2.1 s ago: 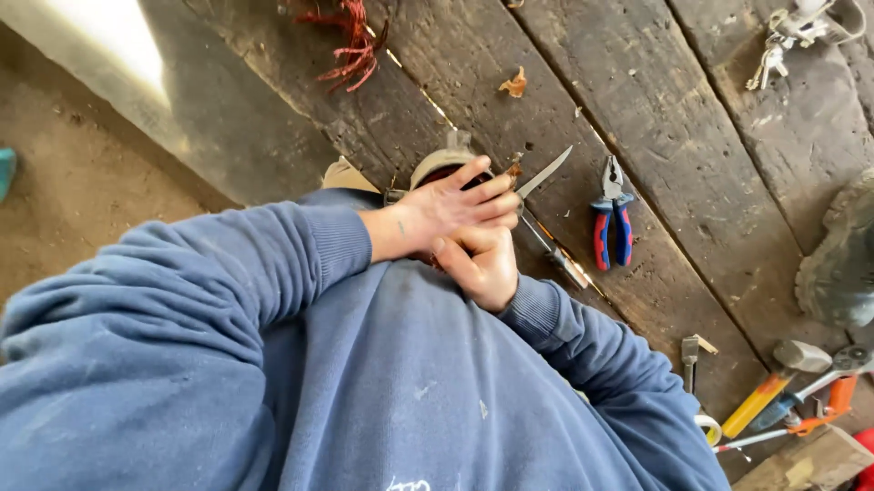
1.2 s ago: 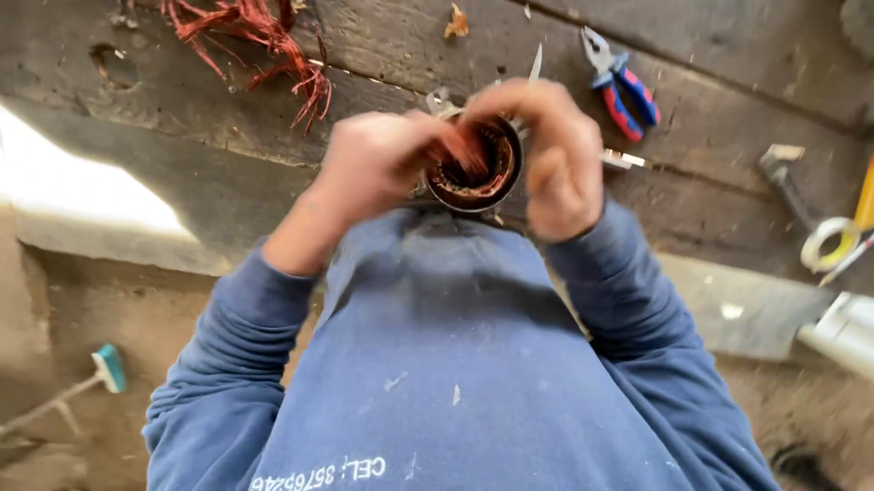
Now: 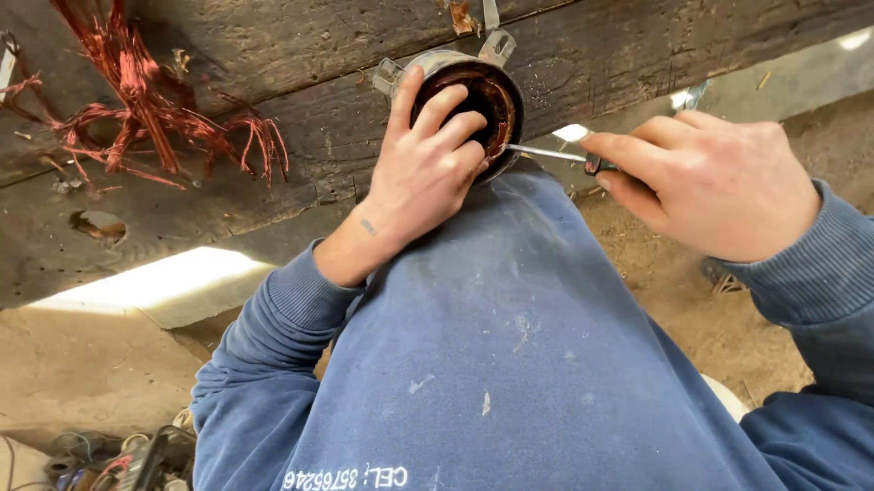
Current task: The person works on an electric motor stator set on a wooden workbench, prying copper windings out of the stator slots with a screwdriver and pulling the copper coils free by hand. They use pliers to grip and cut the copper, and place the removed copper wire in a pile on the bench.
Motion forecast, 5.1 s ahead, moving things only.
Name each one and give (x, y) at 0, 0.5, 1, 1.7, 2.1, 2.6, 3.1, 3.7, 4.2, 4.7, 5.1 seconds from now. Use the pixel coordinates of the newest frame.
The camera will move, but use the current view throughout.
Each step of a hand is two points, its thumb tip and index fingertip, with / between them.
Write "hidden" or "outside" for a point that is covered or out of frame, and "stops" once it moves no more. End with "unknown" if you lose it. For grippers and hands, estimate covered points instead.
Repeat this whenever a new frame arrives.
electric motor stator: (457, 120) (465, 128) (454, 121) (447, 114) (437, 114) (443, 114) (452, 114) (462, 111) (457, 104) (454, 113) (453, 110)
black-handled screwdriver: (590, 162) (615, 169) (572, 177) (560, 164) (551, 169) (550, 168) (545, 160) (552, 167) (543, 167) (572, 179) (548, 173)
left hand: (482, 163)/(471, 158) (473, 108)/(458, 113) (410, 117)/(407, 88) (450, 81)/(446, 37) (441, 72)/(443, 39) (446, 70)/(449, 44) (450, 72)/(455, 49) (464, 69)/(466, 44) (482, 35)/(455, 46) (482, 42)/(456, 52) (478, 36)/(451, 49)
right hand: (609, 175)/(596, 136) (620, 186)/(621, 146) (587, 189)/(576, 158) (557, 178)/(563, 139) (553, 185)/(547, 147) (556, 188)/(551, 150) (548, 185)/(546, 144) (548, 191)/(554, 167) (540, 199)/(548, 178) (565, 210)/(574, 186) (550, 205)/(563, 181)

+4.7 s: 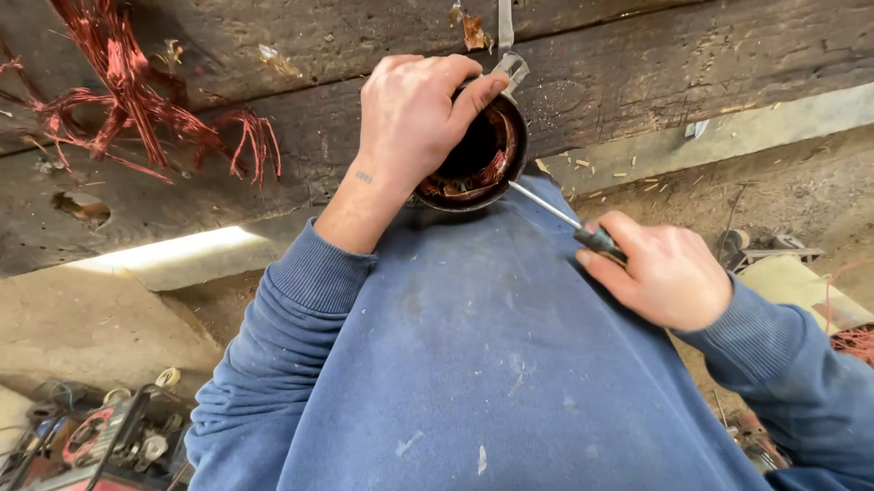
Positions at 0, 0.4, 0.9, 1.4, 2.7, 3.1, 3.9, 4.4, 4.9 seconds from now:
electric motor stator: (467, 153) (477, 139) (477, 136) (467, 144) (476, 123) (466, 116) (468, 104) (477, 98) (482, 112)
black-handled screwdriver: (586, 233) (553, 238) (515, 231) (540, 214) (637, 137) (592, 83) stops
red and blue pliers: outside outside outside outside outside outside (634, 119) (604, 133) (589, 149)
copper wire bundle: hidden hidden hidden (507, 182) (507, 182) (516, 183) (515, 176) (530, 167) (519, 167)
left hand: (503, 82)/(474, 85) (499, 75)/(468, 79) (496, 73)/(464, 83) (497, 76)/(467, 85) (513, 171)/(483, 135) (527, 181)/(497, 173) (517, 183)/(501, 171) (519, 170)/(495, 171) (505, 151)/(493, 147)
right hand: (575, 258)/(586, 231) (561, 256)/(577, 230) (540, 231)/(558, 199) (539, 224)/(555, 202) (608, 137)/(634, 135) (647, 8)/outside (643, 171)/(621, 125) (638, 130)/(623, 92) (628, 166)/(602, 133)

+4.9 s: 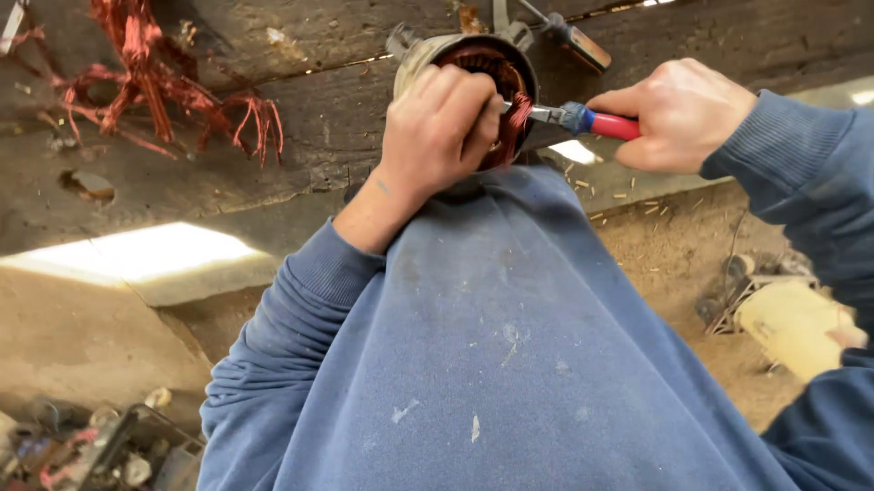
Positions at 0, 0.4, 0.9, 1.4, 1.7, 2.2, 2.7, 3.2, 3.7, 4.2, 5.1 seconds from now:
electric motor stator: (471, 93) (492, 119) (499, 106) (504, 115) (478, 96) (477, 115) (452, 110) (465, 102) (497, 48) (497, 48) (449, 53)
red and blue pliers: (584, 120) (605, 161) (569, 165) (599, 169) (585, 167) (577, 152) (547, 150) (564, 144) (630, 59) outside outside
copper wire bundle: (515, 125) (519, 147) (592, 155) (584, 130) (595, 122) (573, 74) (547, 46) outside (297, 68) (88, 119) (88, 119)
left hand: (500, 106)/(487, 100) (496, 75)/(476, 8) (515, 49)/(497, 2) (519, 71)/(520, 8) (573, 153)/(617, 102) (622, 83)/(604, 74) (608, 49)/(591, 63) outside/(656, 8) unknown
right hand: (624, 137)/(597, 105) (642, 204)/(595, 198) (605, 178)/(587, 175) (613, 206)/(585, 156) (596, 179)/(603, 132) (609, 180)/(584, 155) (580, 192)/(536, 139) (568, 195)/(531, 157) (633, 110)/(628, 60) outside (535, 75)/(526, 58)

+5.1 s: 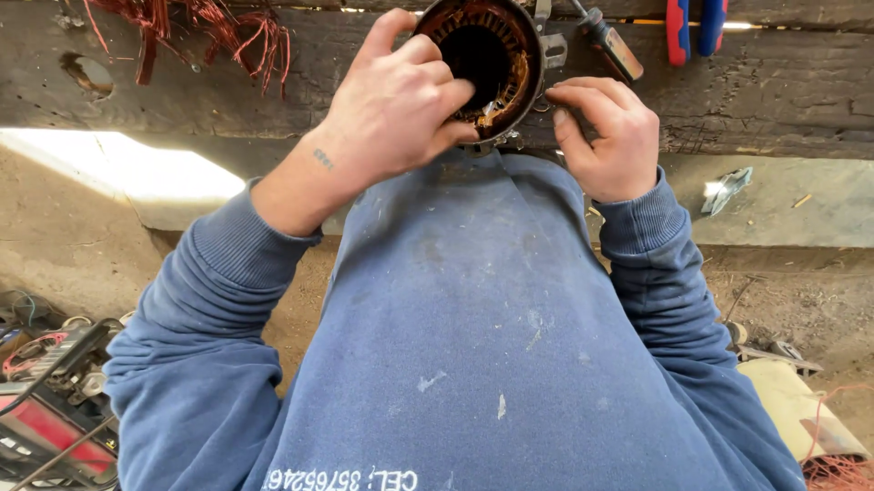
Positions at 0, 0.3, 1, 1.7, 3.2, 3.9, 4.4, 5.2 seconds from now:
electric motor stator: (478, 68) (460, 74) (390, 100) (323, 66) (334, 8) stops
white insulation strip: hidden hidden hidden hidden hidden (211, 24) (271, 5) (271, 5)
left hand: (465, 130)/(437, 120) (485, 125)/(465, 121) (176, 127)/(134, 86) (282, 94)/(283, 65) (323, 85)/(311, 80) (225, 22)/(250, 5) (307, 82)/(309, 77) (129, 144)/(117, 153)
right hand: (559, 111)/(554, 92) (556, 115)/(549, 98) (440, 153)/(429, 139) (378, 111)/(397, 112) (444, 48)/(440, 22) (436, 45)/(438, 25) (435, 51)/(432, 26) (437, 53)/(433, 36)

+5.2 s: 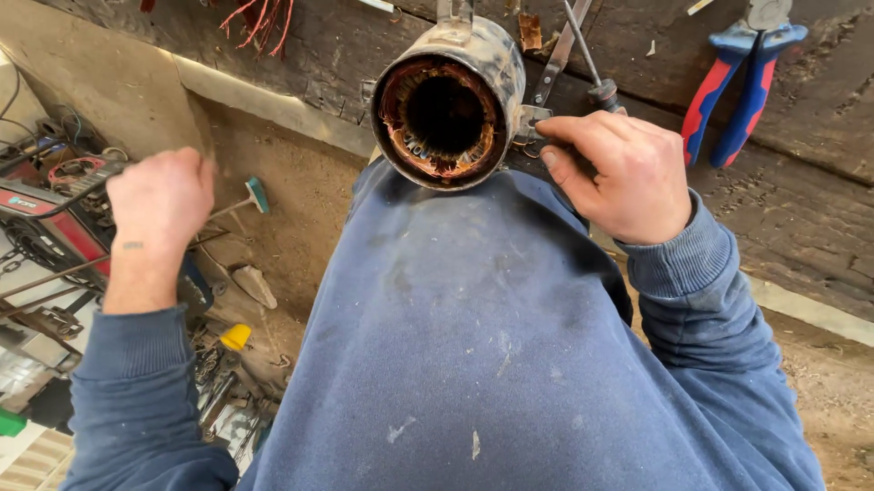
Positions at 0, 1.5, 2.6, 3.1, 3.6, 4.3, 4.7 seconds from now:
electric motor stator: (447, 109) (405, 131) (421, 128) (421, 128) (421, 128) (427, 124) (416, 114)
left hand: (203, 163)/(193, 169) (349, 144)/(330, 101) (349, 91)/(355, 96) unknown
right hand: (546, 153)/(547, 131) (459, 173)/(455, 158) (491, 204)/(491, 195) (473, 214)/(477, 203) (486, 142)/(500, 155) (602, 279)/(614, 279) (593, 286)/(610, 284)

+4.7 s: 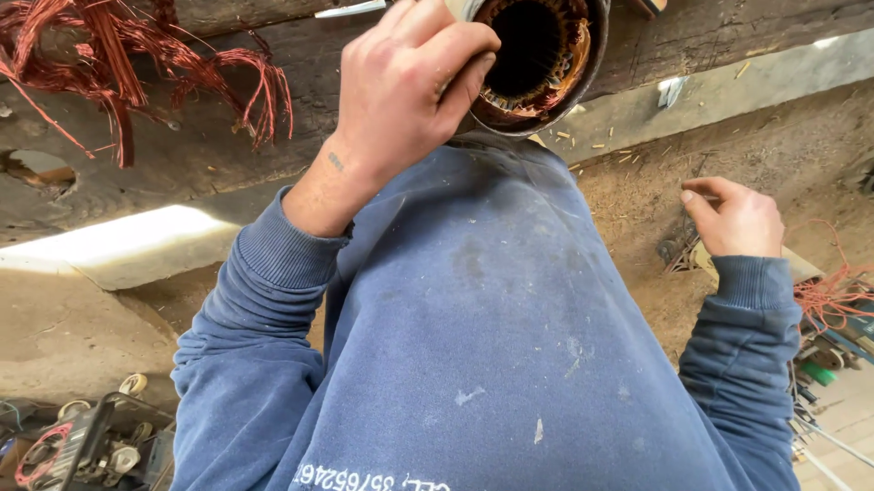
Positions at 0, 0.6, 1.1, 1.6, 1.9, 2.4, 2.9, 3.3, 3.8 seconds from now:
electric motor stator: (530, 57) (534, 57) (528, 29) (530, 24) (555, 9) (589, 10) (581, 32) (561, 59) (554, 57)
black-handled screwdriver: (653, 5) (653, 5) (653, 5) (653, 5) (653, 5) outside (715, 154) (672, 160) (639, 172)
left hand: (483, 62)/(481, 53) (508, 78)/(516, 65) (513, 81)/(516, 71) (572, 90)/(562, 73) (602, 77)/(570, 76) (636, 80)/(618, 78) outside (654, 1)/outside outside
right hand: (686, 192)/(694, 187) (662, 193)/(666, 175) (645, 193)/(649, 175) (667, 149)/(670, 129) (715, 22)/outside outside (716, 194)/(722, 139) (666, 198)/(681, 147) (637, 203)/(642, 166)

